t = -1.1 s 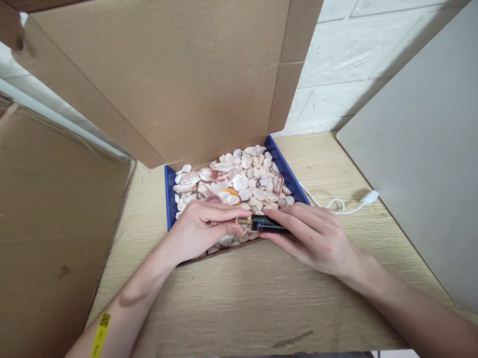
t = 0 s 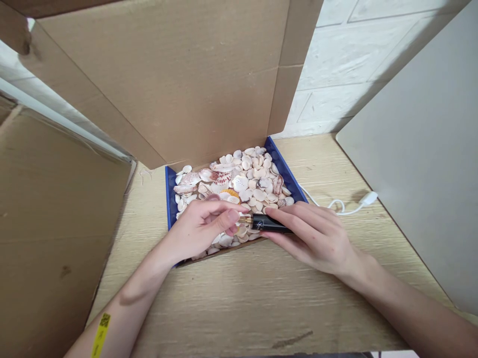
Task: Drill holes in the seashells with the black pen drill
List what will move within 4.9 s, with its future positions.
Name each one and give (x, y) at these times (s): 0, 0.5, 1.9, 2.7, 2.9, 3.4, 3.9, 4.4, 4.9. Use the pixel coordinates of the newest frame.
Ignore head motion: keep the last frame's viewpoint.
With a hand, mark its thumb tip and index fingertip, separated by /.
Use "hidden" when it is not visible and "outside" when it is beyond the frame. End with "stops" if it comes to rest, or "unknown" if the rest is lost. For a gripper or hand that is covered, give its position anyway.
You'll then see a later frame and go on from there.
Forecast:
black pen drill: (272, 224) (270, 225) (266, 217) (283, 201) (283, 199) (282, 193) (281, 193) stops
red-striped scallop shell: (243, 219) (246, 218) (243, 215) (230, 215) (230, 215) (230, 215) (230, 215) hidden hidden
orange scallop shell: (232, 194) (232, 194) (232, 194) (232, 194) (232, 194) (232, 194) (232, 194) (227, 205) (213, 232)
left hand: (241, 212)/(249, 213) (245, 224)/(251, 211) (239, 222)/(247, 211) (212, 191)/(218, 180) (217, 192)/(225, 183) (213, 194)/(211, 212) (218, 203)/(234, 195) (205, 210)/(226, 217) (212, 209)/(233, 212)
right hand: (268, 234)/(268, 213) (268, 235)/(265, 214) (267, 225)/(261, 204) (284, 208)/(279, 193) (284, 205)/(280, 190) (279, 203)/(279, 184) (279, 203)/(278, 186) stops

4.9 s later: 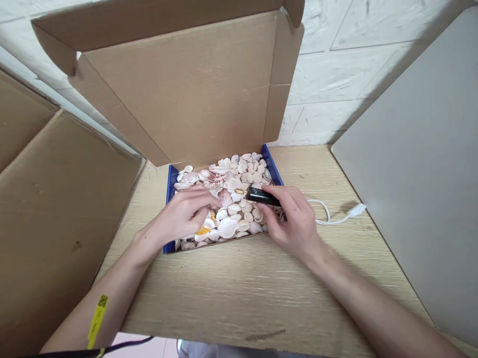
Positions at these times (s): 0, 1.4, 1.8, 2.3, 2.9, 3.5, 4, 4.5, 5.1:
black pen drill: (264, 197) (262, 201) (260, 206) (258, 210) (259, 209) (257, 210) (260, 208) (260, 212) (262, 207)
left hand: (206, 206)/(224, 210) (212, 197)/(211, 195) (213, 198)/(222, 199) (216, 198)/(223, 198) (219, 204)/(223, 192) (218, 202)/(225, 197) (217, 201)/(220, 196) (217, 200)/(221, 195) (222, 211)/(227, 203)
right hand: (263, 205)/(262, 190) (263, 209)/(258, 193) (261, 214)/(257, 198) (261, 218)/(255, 203) (261, 218)/(256, 201) (260, 218)/(253, 202) (261, 217)/(257, 199) (261, 220)/(258, 202) (266, 215)/(261, 197)

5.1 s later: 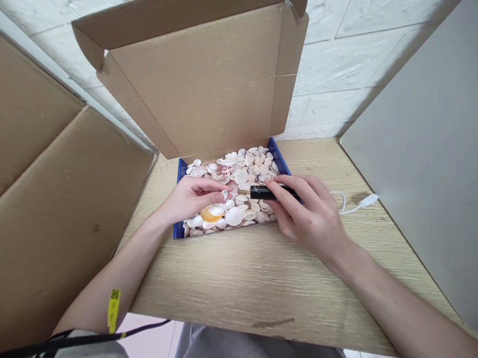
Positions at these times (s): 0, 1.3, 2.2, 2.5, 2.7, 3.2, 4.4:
right hand: (272, 202)/(267, 182) (263, 202)/(264, 190) (268, 202)/(268, 181) (261, 207)/(265, 189) (263, 205)/(267, 187) stops

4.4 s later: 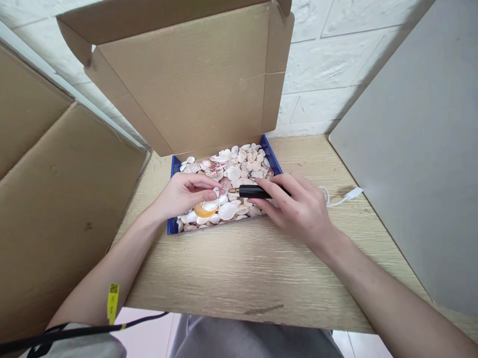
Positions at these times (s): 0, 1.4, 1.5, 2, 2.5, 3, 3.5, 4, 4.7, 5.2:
black pen drill: (258, 192) (253, 196) (253, 195) (251, 194) (252, 199) (254, 197) (250, 201) (252, 200) (251, 197) (255, 199)
left hand: (221, 195)/(222, 190) (218, 193)/(218, 187) (218, 193)/(218, 188) (218, 188)/(218, 182) (218, 194)/(220, 181) (217, 187)/(221, 177) (226, 201)/(228, 186) stops
right hand: (256, 200)/(259, 182) (254, 202)/(253, 188) (260, 199)/(253, 186) (254, 201)/(249, 184) (247, 206)/(249, 191) (255, 201)/(250, 187) (247, 210)/(247, 188) (249, 208)/(248, 191) (250, 205)/(246, 188) (253, 204)/(252, 192)

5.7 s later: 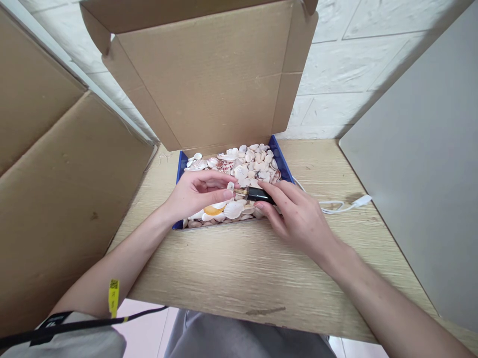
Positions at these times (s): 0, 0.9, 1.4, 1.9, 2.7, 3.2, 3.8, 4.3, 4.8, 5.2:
black pen drill: (263, 196) (272, 190) (272, 190) (273, 187) (272, 191) (274, 189) (270, 192) (271, 192) (262, 199) (261, 198)
left hand: (235, 196)/(237, 183) (229, 182)/(238, 177) (229, 180)/(240, 180) (234, 192)/(241, 182) (236, 195)/(237, 184) (235, 202)/(237, 191) (235, 197)/(236, 185) (236, 200)/(237, 190) (237, 202)/(240, 191) (235, 196)/(242, 185)
right hand: (259, 206)/(258, 185) (267, 199)/(267, 180) (267, 198)/(268, 180) (273, 195)/(271, 177) (265, 203)/(271, 177) (273, 195)/(274, 179) (267, 201)/(270, 181) (269, 198)/(272, 183) (254, 209)/(263, 195) (257, 208)/(260, 189)

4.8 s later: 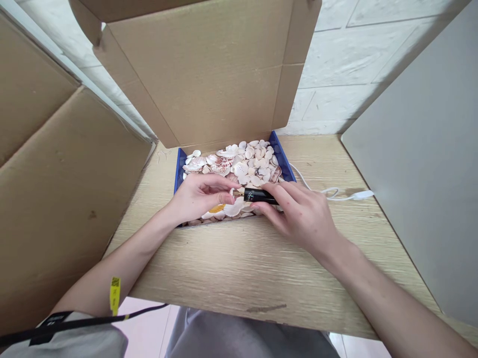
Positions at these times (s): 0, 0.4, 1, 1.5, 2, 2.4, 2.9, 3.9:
black pen drill: (262, 196) (262, 196) (262, 196) (265, 194) (270, 193) (269, 193) (275, 185) (276, 193)
small white seashell: (232, 193) (232, 189) (233, 185) (227, 179) (226, 177) (225, 178) (232, 189) (233, 197)
left hand: (237, 199)/(240, 189) (235, 194)/(241, 182) (236, 195)/(242, 176) (232, 184)/(235, 175) (222, 173)/(234, 171) (223, 174)/(236, 173) (237, 193)/(243, 186) (238, 203)/(242, 195)
right hand: (254, 206)/(264, 192) (257, 205)/(260, 186) (258, 204)/(263, 187) (262, 204)/(267, 188) (266, 200)/(270, 184) (266, 200)/(270, 184) (278, 191)/(273, 174) (283, 197)/(271, 193)

